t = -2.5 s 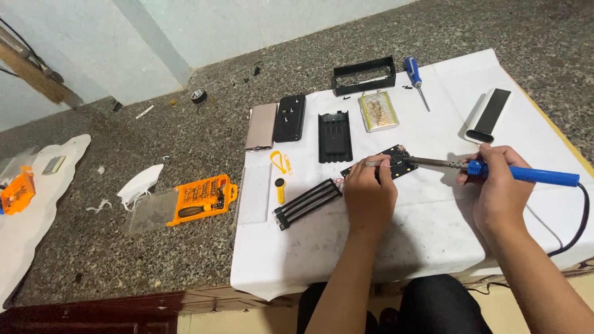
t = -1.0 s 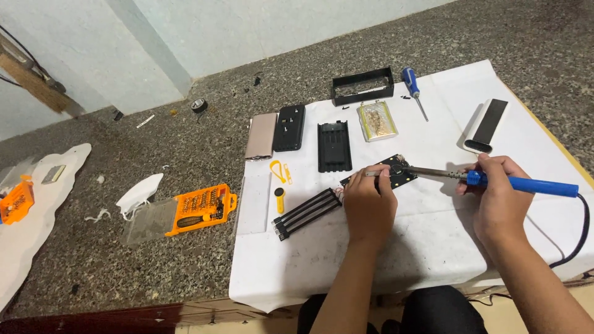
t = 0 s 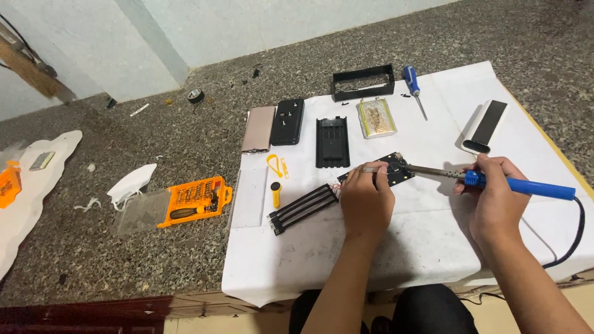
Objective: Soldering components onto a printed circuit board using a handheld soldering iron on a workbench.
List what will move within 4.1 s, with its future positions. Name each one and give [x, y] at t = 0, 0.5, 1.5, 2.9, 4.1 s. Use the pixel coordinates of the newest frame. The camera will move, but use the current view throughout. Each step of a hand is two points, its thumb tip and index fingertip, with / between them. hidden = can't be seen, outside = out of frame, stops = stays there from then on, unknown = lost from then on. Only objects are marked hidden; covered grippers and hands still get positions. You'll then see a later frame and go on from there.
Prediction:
metal tweezers: [371, 170] [371, 169] [372, 169] [366, 170] [345, 173]
left hand: [378, 172]/[384, 169] [378, 171]/[385, 170] [379, 172]/[385, 170] [374, 176]/[379, 177] [352, 166]/[366, 165]
right hand: [479, 155]/[479, 176] [484, 154]/[481, 178] [492, 154]/[482, 173] [505, 151]/[476, 172] [503, 151]/[477, 174]

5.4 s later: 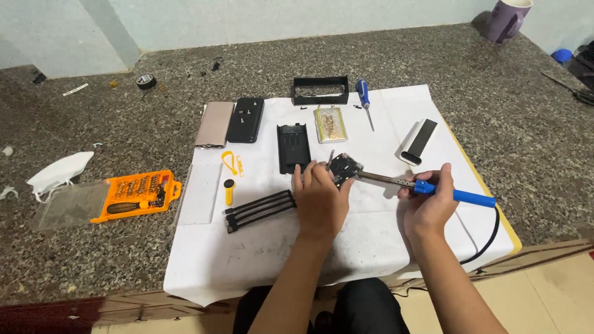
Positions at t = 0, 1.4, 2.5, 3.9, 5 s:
blue-handled soldering iron: [426, 187] [438, 190] [423, 125] [385, 88] [379, 90]
black circuit board with attached cables: [331, 174] [323, 169] [321, 184] stops
metal tweezers: [329, 162] [298, 168] hidden hidden hidden
left hand: [350, 183]/[331, 180] [333, 165]/[314, 181] [309, 141]/[326, 147] [315, 105]/[325, 132] [316, 110]/[327, 136]
right hand: [447, 165]/[418, 179] [468, 170]/[437, 178] [435, 84]/[421, 112] [400, 47]/[384, 74] [396, 51]/[381, 78]

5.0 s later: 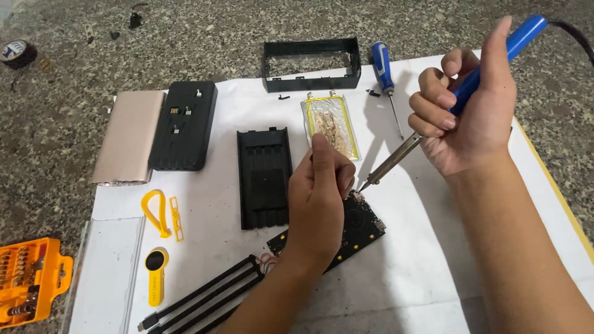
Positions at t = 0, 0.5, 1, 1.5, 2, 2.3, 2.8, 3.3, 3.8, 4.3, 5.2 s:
blue-handled soldering iron: [450, 104] [449, 111] [459, 117] [458, 121] [448, 113] [448, 115] [447, 112] stops
left hand: [320, 139]/[342, 186] [334, 149]/[343, 197] [349, 159]/[355, 196] [357, 163]/[380, 181] [358, 159]/[370, 187] [359, 161]/[370, 191] [347, 155]/[356, 188] [351, 159]/[377, 160] [353, 166]/[345, 179] [357, 169]/[373, 160] [346, 152]/[332, 195]
right hand: [510, 19]/[454, 75] [501, 34]/[448, 101] [488, 53]/[450, 122] [442, 84]/[445, 126] [415, 97]/[437, 136] [413, 110]/[436, 138] [416, 109]/[436, 136] [413, 109]/[439, 134] [412, 100]/[439, 132] stops

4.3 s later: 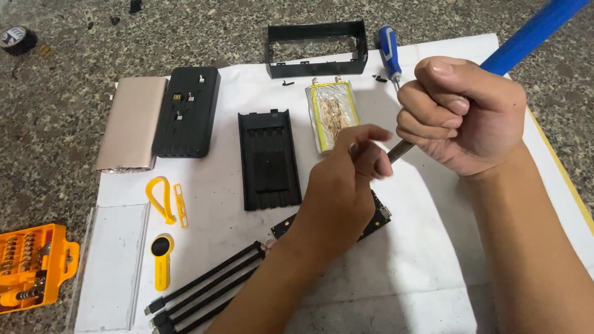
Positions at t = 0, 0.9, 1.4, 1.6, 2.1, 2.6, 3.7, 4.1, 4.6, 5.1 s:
blue-handled soldering iron: [471, 83] [471, 82] [471, 83] [469, 82] [470, 83] [464, 94] [464, 89] [491, 76] [484, 76] [493, 93]
left hand: [370, 149]/[387, 140] [360, 130]/[344, 176] [359, 140]/[341, 177] [359, 134]/[338, 179] [363, 136]/[343, 180] [359, 134]/[345, 184] [361, 135]/[346, 182] [357, 135]/[345, 185] [355, 134]/[339, 181] [356, 135]/[340, 181]
right hand: [435, 75]/[461, 108] [433, 74]/[462, 107] [432, 73]/[462, 107] [432, 73]/[462, 108] [433, 72]/[461, 108] [452, 62]/[438, 89] [538, 8]/[450, 17] [589, 8]/[522, 5] outside/[525, 8] [532, 2]/[521, 76]

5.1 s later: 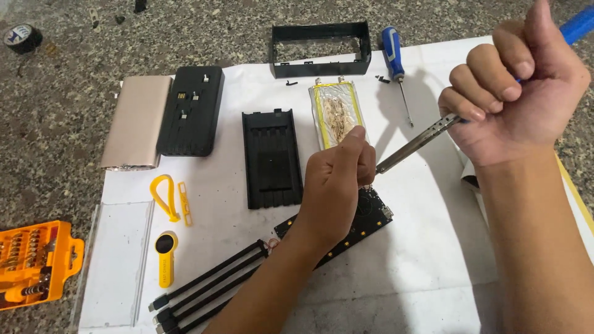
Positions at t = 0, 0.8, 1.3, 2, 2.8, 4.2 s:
left hand: [360, 134]/[344, 180] [362, 134]/[344, 179] [363, 134]/[348, 182] [363, 134]/[356, 188] [362, 134]/[345, 182] [366, 136]/[346, 179]
right hand: [536, 3]/[524, 77] [529, 10]/[524, 82] [526, 12]/[526, 82] [520, 15]/[527, 82] [523, 32]/[525, 82] [515, 41]/[525, 83]

